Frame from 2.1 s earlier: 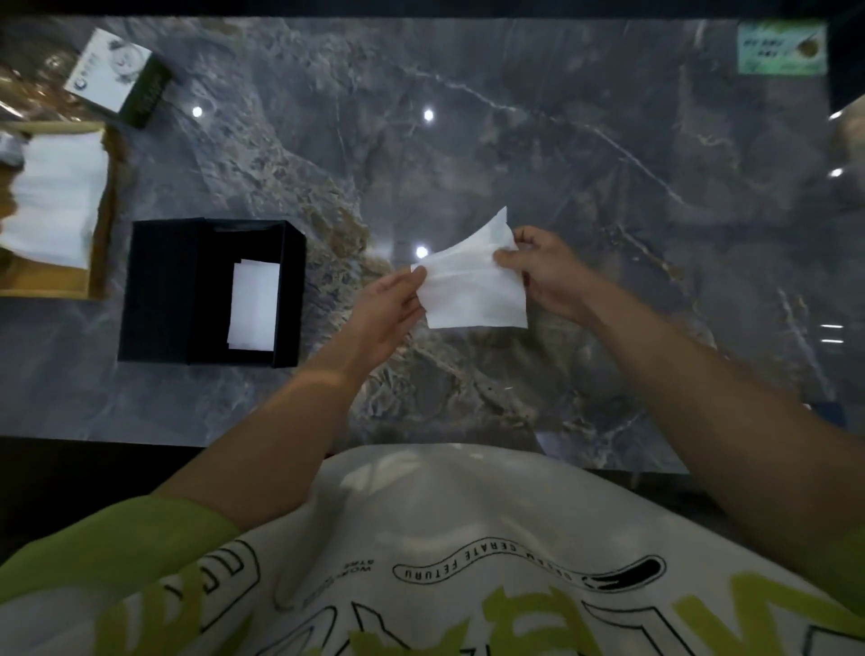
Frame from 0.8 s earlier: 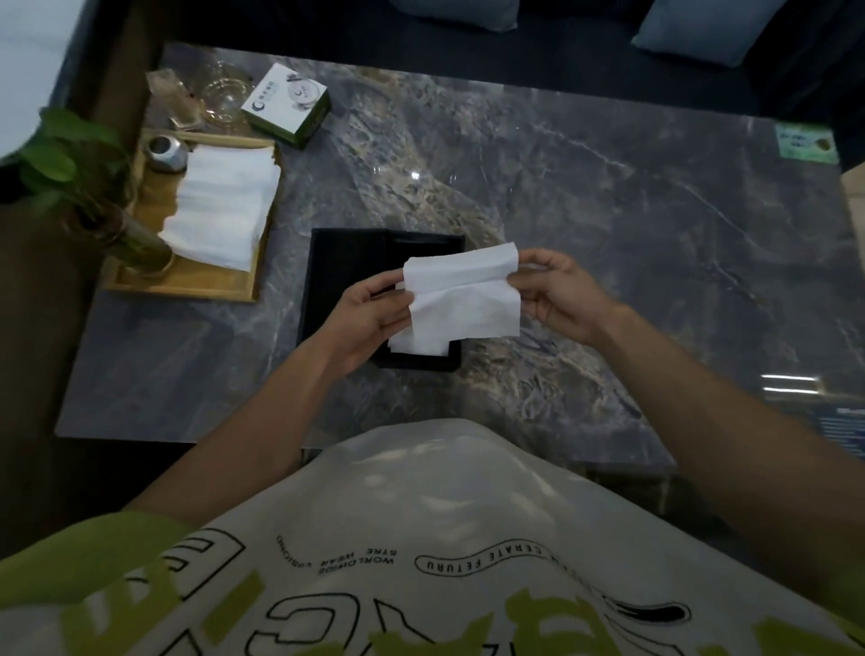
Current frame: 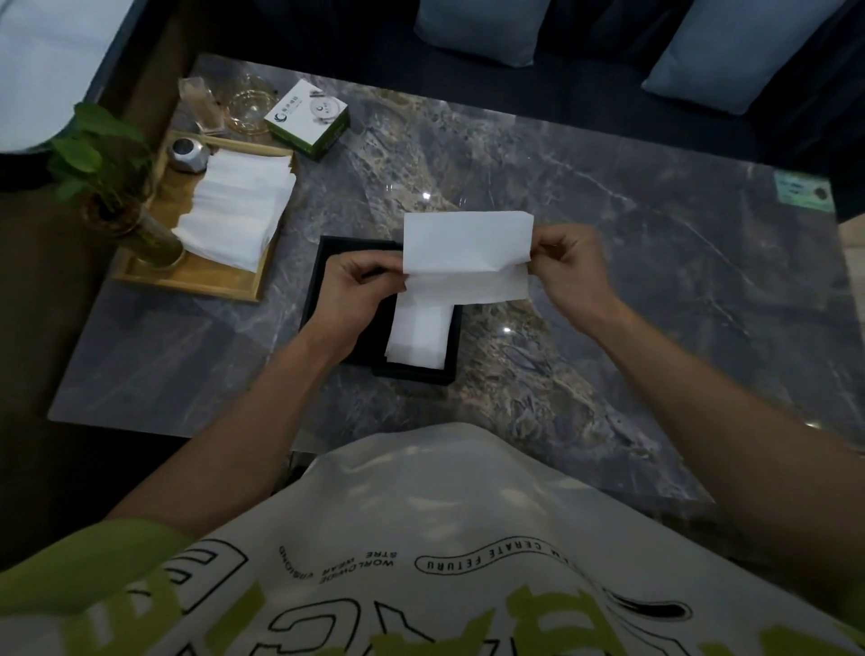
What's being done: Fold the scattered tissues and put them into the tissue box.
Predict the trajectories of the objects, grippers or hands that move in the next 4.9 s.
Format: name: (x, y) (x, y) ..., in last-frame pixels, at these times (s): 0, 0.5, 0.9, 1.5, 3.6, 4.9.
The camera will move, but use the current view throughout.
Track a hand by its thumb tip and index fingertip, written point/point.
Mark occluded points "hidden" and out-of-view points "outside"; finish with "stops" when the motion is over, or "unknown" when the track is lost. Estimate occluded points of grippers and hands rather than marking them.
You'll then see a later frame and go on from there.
white tissue sheet: (466, 257) (475, 266) (467, 275) (447, 311) (428, 327) (427, 323)
left hand: (405, 282)/(414, 269) (406, 254)/(418, 247) (417, 254)/(433, 241) (433, 305)/(436, 298) (404, 345)/(407, 335) (410, 335)/(411, 319)
right hand: (535, 267)/(502, 259) (539, 251)/(511, 248) (516, 239)/(492, 243) (469, 297)/(464, 260) (445, 296)/(421, 272) (448, 299)/(428, 287)

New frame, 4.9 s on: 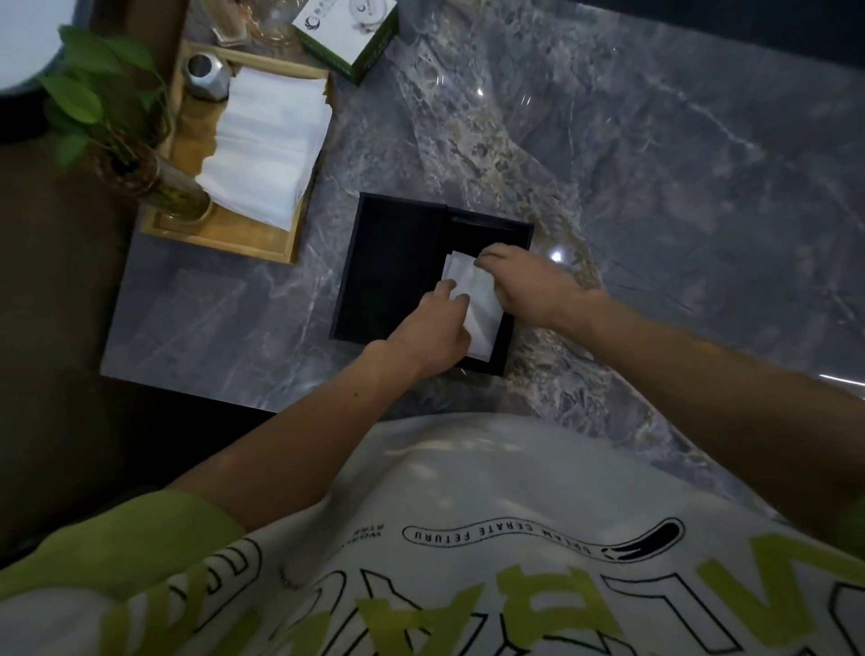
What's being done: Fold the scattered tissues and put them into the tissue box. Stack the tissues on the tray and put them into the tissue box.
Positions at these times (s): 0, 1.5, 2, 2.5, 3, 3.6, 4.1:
white tissue sheet: (476, 303) (467, 331) stops
stack of white tissues: (268, 146) (279, 139) (295, 155) (308, 170) (363, 197) (463, 263) (490, 294)
left hand: (456, 324)/(458, 301) (250, 149)/(211, 118) (252, 146)/(231, 145) (269, 150)/(258, 150) (323, 180)/(343, 194) (426, 272)/(435, 236) (445, 303)/(452, 258)
right hand: (503, 280)/(480, 260) (286, 153)/(312, 160) (303, 155)/(319, 154) (307, 146)/(313, 139) (386, 191)/(387, 160) (503, 269)/(504, 220) (533, 302)/(530, 245)

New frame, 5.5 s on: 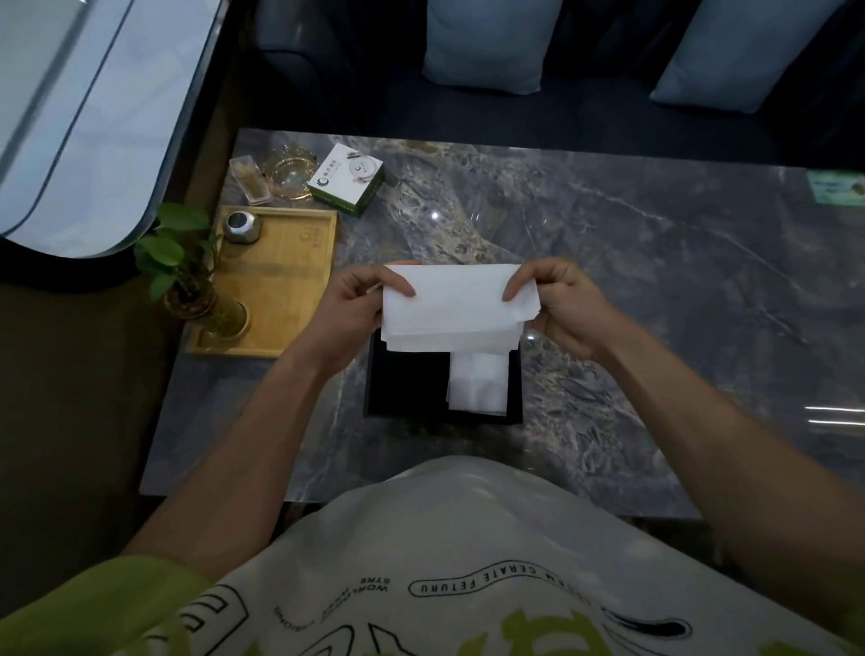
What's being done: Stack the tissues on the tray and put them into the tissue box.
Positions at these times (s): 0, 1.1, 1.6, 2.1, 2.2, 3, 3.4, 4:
stack of white tissues: (456, 306) (473, 342) (488, 359) (491, 364) (488, 359) (480, 344) stops
left hand: (402, 294)/(414, 296) (450, 346)/(458, 334) (471, 346)/(475, 350) (466, 367)/(457, 339) (464, 364)/(460, 336) (470, 370)/(469, 373) (467, 377)/(466, 364) (471, 381)/(466, 369)
right hand: (512, 305)/(508, 301) (502, 326)/(490, 319) (499, 335)/(497, 326) (498, 362)/(509, 338) (494, 356)/(508, 330) (499, 352)/(501, 333) (498, 370)/(496, 316) (495, 380)/(485, 364)

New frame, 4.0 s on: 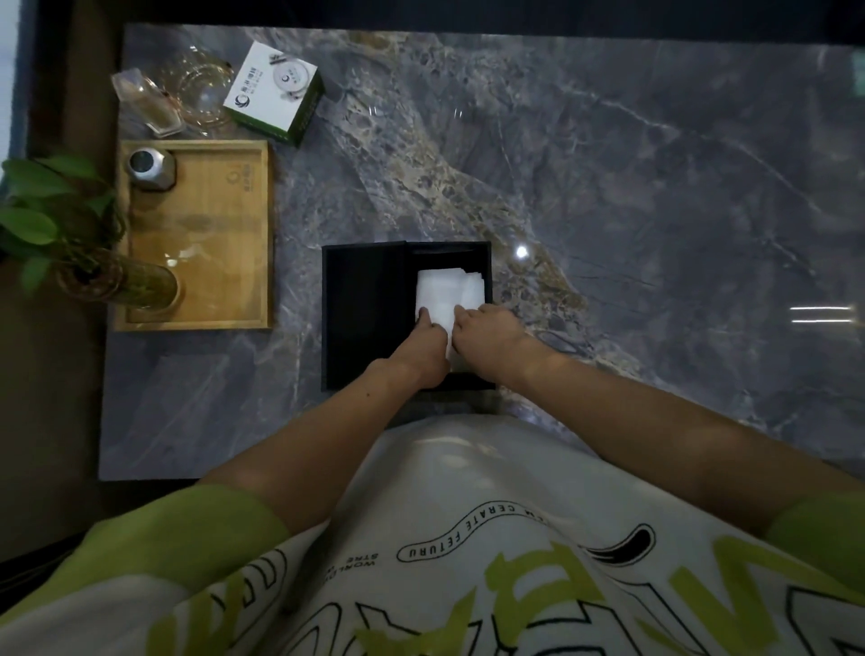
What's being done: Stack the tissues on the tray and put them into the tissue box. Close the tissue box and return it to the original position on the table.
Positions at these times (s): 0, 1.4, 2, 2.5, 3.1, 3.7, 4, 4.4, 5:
stack of white tissues: (447, 300) (449, 324) (449, 324) hidden hidden hidden hidden hidden hidden
black tissue box: (408, 315) (406, 316) (429, 315) (450, 312) (449, 314) (450, 316) (437, 306) (394, 289) (304, 356)
left hand: (440, 349)/(436, 332) (310, 316)/(329, 316) (367, 305)/(387, 305) (440, 323)/(423, 309) (435, 334)/(415, 308) (434, 319)/(422, 316) (396, 286)/(412, 296) (315, 275)/(357, 291) (246, 365)/(254, 333)
right hand: (468, 343)/(457, 324) (512, 306)/(486, 320) (527, 296)/(487, 317) (540, 293)/(484, 317) (540, 295)/(487, 320) (512, 292)/(475, 316) (502, 287)/(469, 310) (467, 261)/(430, 279) (337, 318)/(342, 316)

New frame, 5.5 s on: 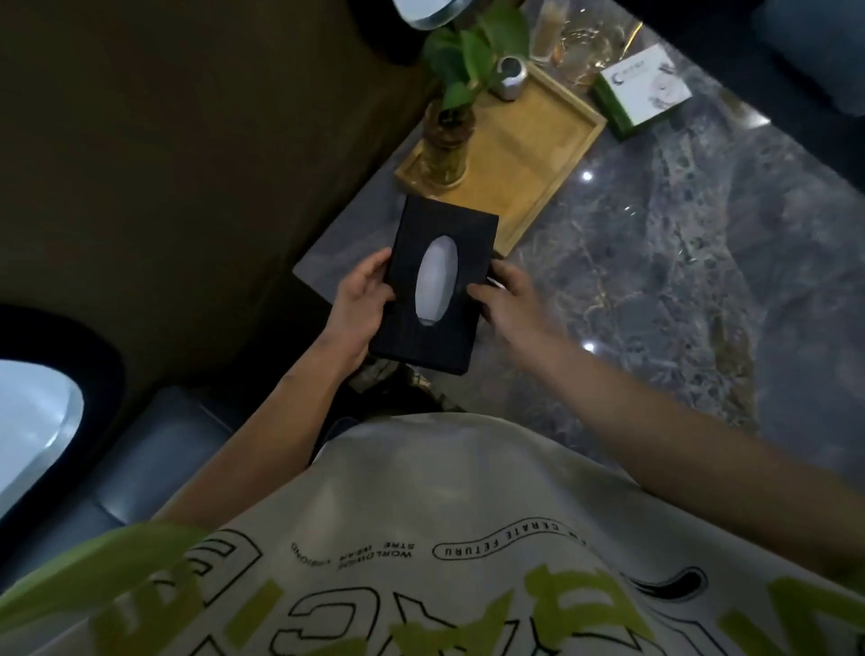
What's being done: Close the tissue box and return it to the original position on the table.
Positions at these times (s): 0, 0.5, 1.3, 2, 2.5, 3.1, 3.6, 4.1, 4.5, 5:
black tissue box: (435, 284) (396, 264) stops
folded white tissue: (435, 279) (392, 261) (396, 260) (395, 257) (390, 256) (391, 242) (376, 246) (385, 260) stops
left hand: (388, 291)/(393, 255) (354, 273)/(347, 242) (358, 278)/(351, 247) (357, 278)/(350, 247) (359, 278)/(352, 247) (409, 274)/(383, 261) (366, 254)/(363, 246) (376, 286)/(379, 277) (375, 282)/(353, 260) (367, 270)/(347, 262)
right hand: (462, 287)/(461, 260) (418, 268)/(428, 246) (408, 255)/(411, 251) (404, 256)/(409, 254) (387, 260)/(394, 259) (419, 249)/(412, 223) (409, 235)/(412, 226) (402, 233)/(399, 232) (403, 234)/(406, 223) (430, 258)/(445, 246)

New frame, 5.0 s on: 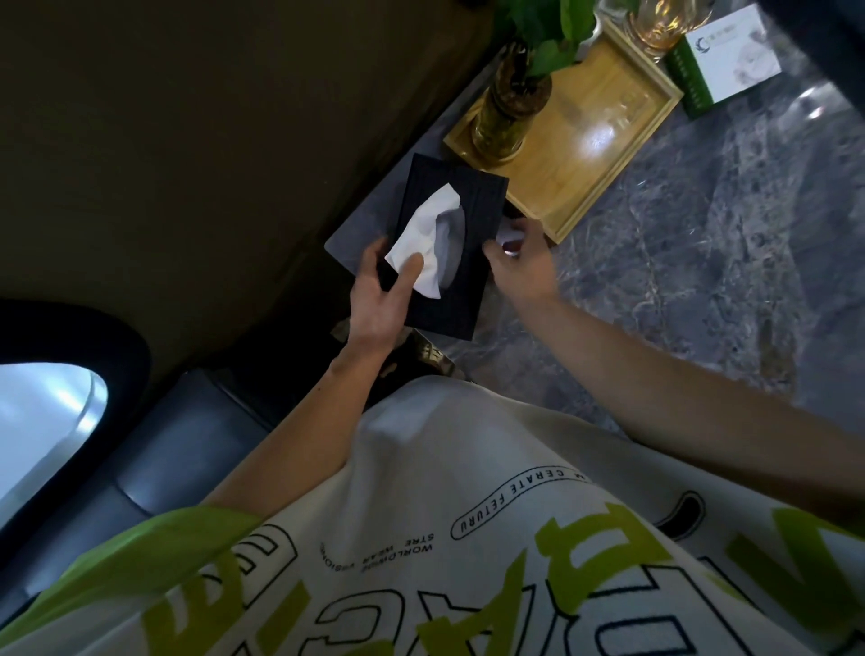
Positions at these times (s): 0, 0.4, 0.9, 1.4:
black tissue box: (447, 248) (443, 247) (409, 219) (399, 211)
folded white tissue: (428, 239) (426, 239) (392, 205) (387, 197)
left hand: (417, 256)/(390, 242) (398, 281)/(381, 271) (327, 245)/(317, 242) (335, 251)/(315, 253)
right hand: (484, 244)/(498, 229) (475, 252)/(483, 236) (441, 241)/(451, 231) (433, 229)/(445, 222)

